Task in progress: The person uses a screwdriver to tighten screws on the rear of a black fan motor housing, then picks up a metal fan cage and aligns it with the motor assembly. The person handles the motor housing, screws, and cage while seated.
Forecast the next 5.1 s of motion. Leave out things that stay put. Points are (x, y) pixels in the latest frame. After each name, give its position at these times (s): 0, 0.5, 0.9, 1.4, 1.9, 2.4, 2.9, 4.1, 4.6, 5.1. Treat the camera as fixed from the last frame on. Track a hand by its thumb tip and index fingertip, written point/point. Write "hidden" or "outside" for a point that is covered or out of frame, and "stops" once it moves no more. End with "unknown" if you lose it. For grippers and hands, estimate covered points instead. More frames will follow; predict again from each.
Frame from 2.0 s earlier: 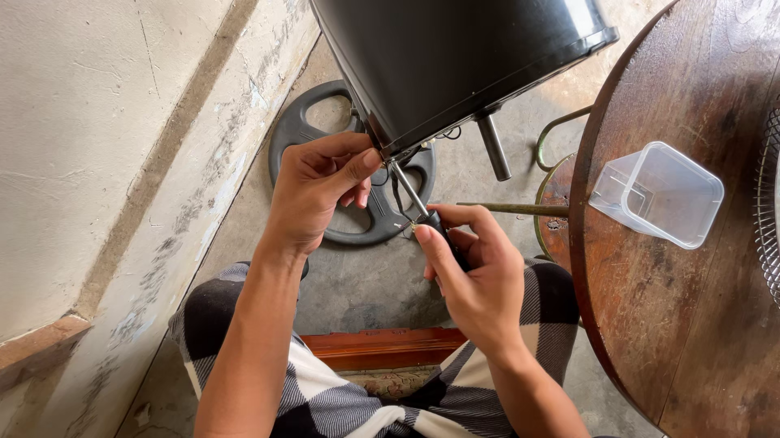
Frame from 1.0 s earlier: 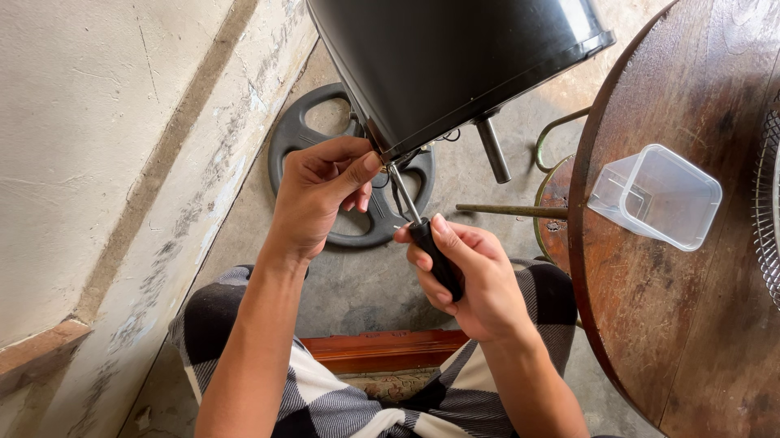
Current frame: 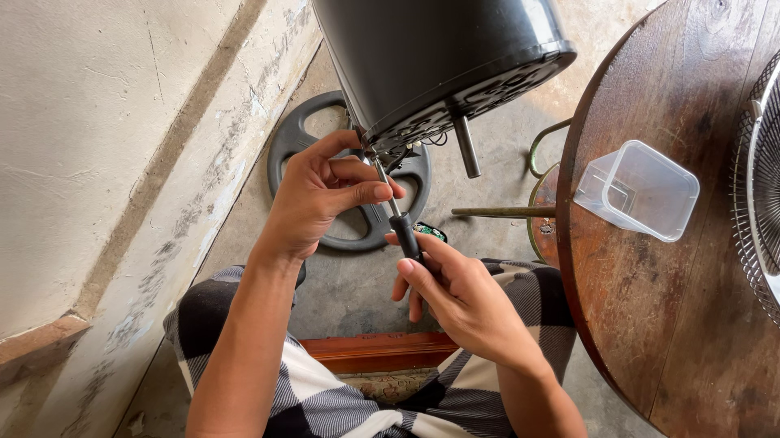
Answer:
black-handled screwdriver: (401, 225) (390, 227) (383, 228) (376, 228) (376, 231) (395, 228) (396, 232) (401, 230) (410, 222) (404, 229)
black fan motor housing: (436, 58) (438, 62) (438, 70) (440, 73) (454, 78) (454, 86) (459, 86) (438, 100) stops
left hand: (384, 192)/(384, 147) (376, 184)/(379, 144) (365, 180)/(370, 144) (350, 171)/(359, 154) (343, 148)/(358, 136) (331, 140)/(353, 145) (338, 144)/(360, 142) (354, 153)/(360, 143) (355, 153)/(361, 144) (355, 157)/(363, 148)
right hand: (401, 263)/(388, 239) (406, 253)/(371, 256) (402, 245)/(366, 258) (398, 239)/(367, 264) (395, 244)/(363, 266) (422, 242)/(381, 256) (423, 249)/(385, 264) (418, 243)/(382, 258) (415, 237)/(418, 226) (425, 234)/(390, 242)

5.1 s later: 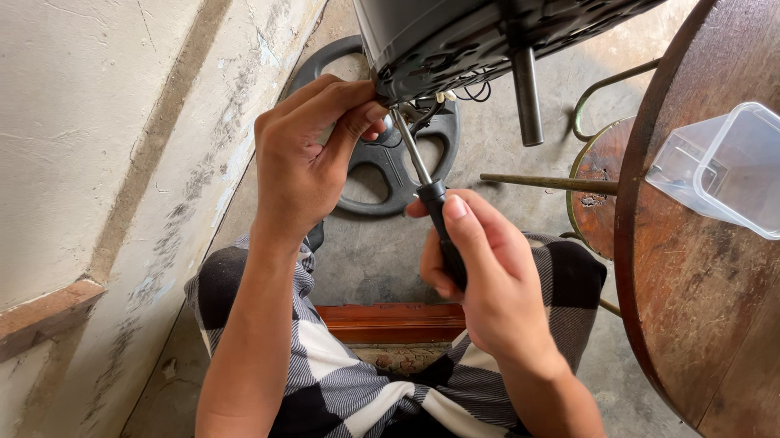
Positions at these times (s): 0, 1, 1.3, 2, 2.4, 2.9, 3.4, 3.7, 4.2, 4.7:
black fan motor housing: (490, 27) (501, 24) (502, 24) (516, 16) (522, 14) stops
left hand: (377, 105)/(387, 94) (379, 108)/(390, 90) (382, 109)/(393, 93) (394, 136)/(402, 105) (402, 129)/(407, 112) (396, 123)/(402, 106) (397, 137)/(393, 110) (400, 135)/(393, 109) (403, 135)/(392, 110) (397, 137)/(387, 114)
right hand: (458, 205)/(415, 213) (453, 196)/(420, 207) (457, 193)/(418, 214) (461, 185)/(418, 224) (456, 187)/(398, 220) (434, 236)/(429, 213) (449, 220)/(415, 225) (453, 224)/(421, 219) (443, 243)/(419, 233) (451, 227)/(413, 237)

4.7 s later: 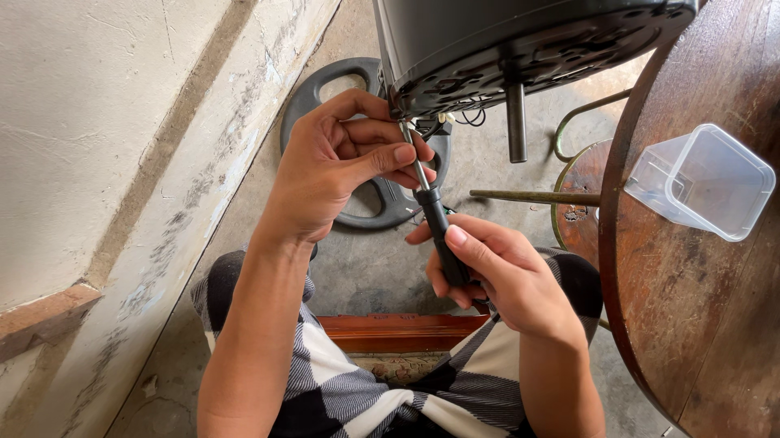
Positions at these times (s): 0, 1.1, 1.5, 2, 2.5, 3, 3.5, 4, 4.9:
black-handled screwdriver: (430, 203) (424, 204) (424, 207) (423, 205) (415, 211) (411, 205) (449, 197) (464, 202) (498, 194)
black fan motor housing: (518, 41) (519, 38) (514, 36) (524, 24) stops
left hand: (406, 147)/(398, 127) (407, 147)/(393, 117) (405, 147)/(392, 117) (407, 203)/(423, 176) (413, 200)/(412, 198) (368, 98)/(394, 110) (378, 105)/(393, 93) (391, 102)/(417, 100) (425, 118)/(454, 103)
right hand: (454, 229)/(416, 240) (451, 233)/(413, 235) (421, 267)/(426, 232) (421, 262)/(418, 232) (420, 257)/(399, 239) (423, 250)/(397, 233) (471, 227)/(440, 215) (484, 230)/(456, 224) (519, 206)/(489, 210)

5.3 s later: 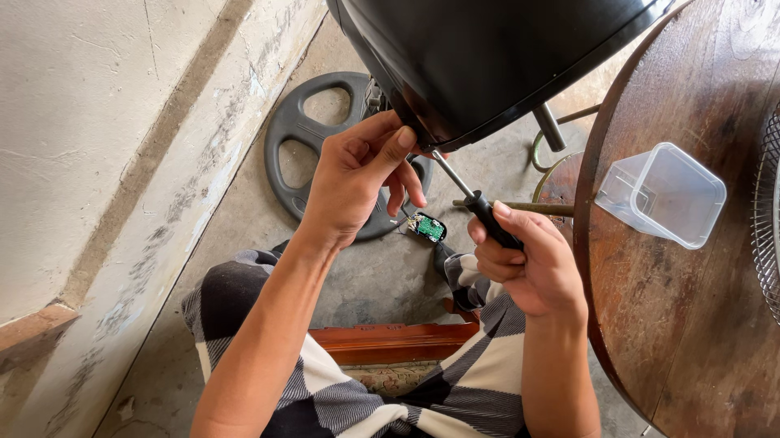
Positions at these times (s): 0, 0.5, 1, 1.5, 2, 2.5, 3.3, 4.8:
black fan motor housing: (490, 51) (479, 48) (467, 39) (462, 37) (460, 40) (462, 41) (461, 43) (459, 36)
left hand: (410, 135)/(433, 120) (405, 135)/(428, 122) (402, 134)/(420, 122) (402, 135)/(421, 124) (405, 137)/(422, 128) (404, 136)/(410, 153) (404, 136)/(410, 150) (404, 136)/(414, 144)
right hand: (507, 203)/(482, 237) (470, 220)/(478, 208) (468, 206)/(484, 188) (451, 216)/(480, 192) (463, 211)/(483, 192) (474, 203)/(480, 188) (468, 204)/(482, 191) (457, 216)/(478, 186)

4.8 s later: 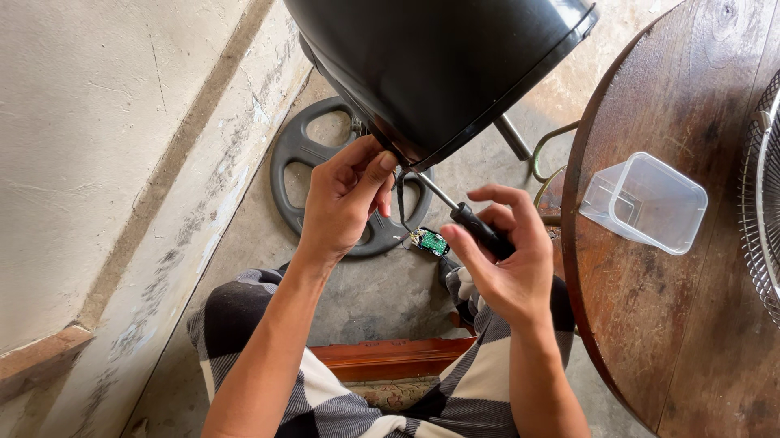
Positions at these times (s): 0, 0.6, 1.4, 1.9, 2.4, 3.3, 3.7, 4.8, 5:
left hand: (392, 156)/(404, 163) (391, 158)/(404, 160) (392, 158)/(404, 159) (387, 155)/(392, 179) (386, 154)/(393, 175) (389, 157)/(402, 164) (389, 157)/(397, 174) (388, 158)/(403, 159) (390, 156)/(401, 168)
right hand: (448, 229)/(468, 200) (463, 215)/(472, 204) (459, 218)/(473, 200) (455, 229)/(465, 204) (460, 222)/(474, 202) (460, 224)/(468, 211) (466, 214)/(468, 201) (453, 223)/(475, 206) (457, 223)/(471, 211)

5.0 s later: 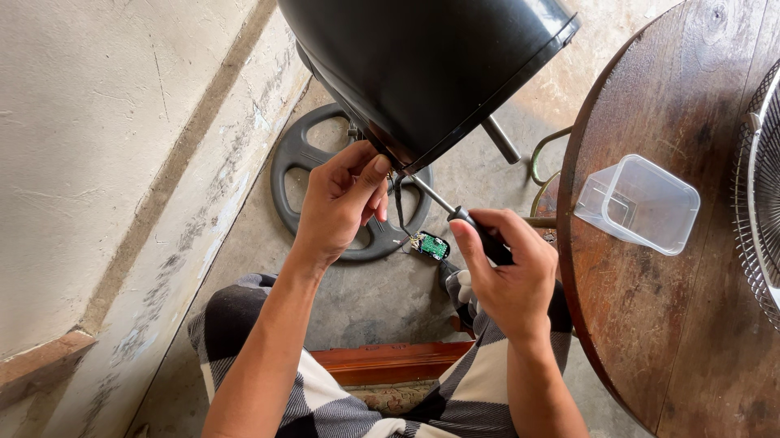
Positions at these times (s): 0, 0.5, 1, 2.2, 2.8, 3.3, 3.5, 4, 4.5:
black-handled screwdriver: (459, 218) (459, 217) (458, 217) (466, 213) (474, 213) (474, 195) (461, 188) (437, 190) (441, 188)
black fan motor housing: (424, 66) (424, 65) (423, 67) (439, 73) (454, 70) (472, 70) (482, 69) (492, 65) (500, 60)
left hand: (388, 158)/(399, 170) (385, 157)/(394, 173) (383, 158)/(398, 170) (390, 171)/(407, 173) (393, 175)/(411, 168) (387, 154)/(406, 162) (391, 154)/(409, 162) (395, 156)/(412, 160) (406, 156)/(421, 162)
right hand: (454, 224)/(468, 213) (447, 230)/(476, 205) (456, 223)/(463, 212) (470, 213)/(467, 211) (474, 222)/(468, 206) (450, 188)/(436, 179) (441, 177)/(443, 199) (436, 174)/(445, 203) (433, 180)/(438, 198)

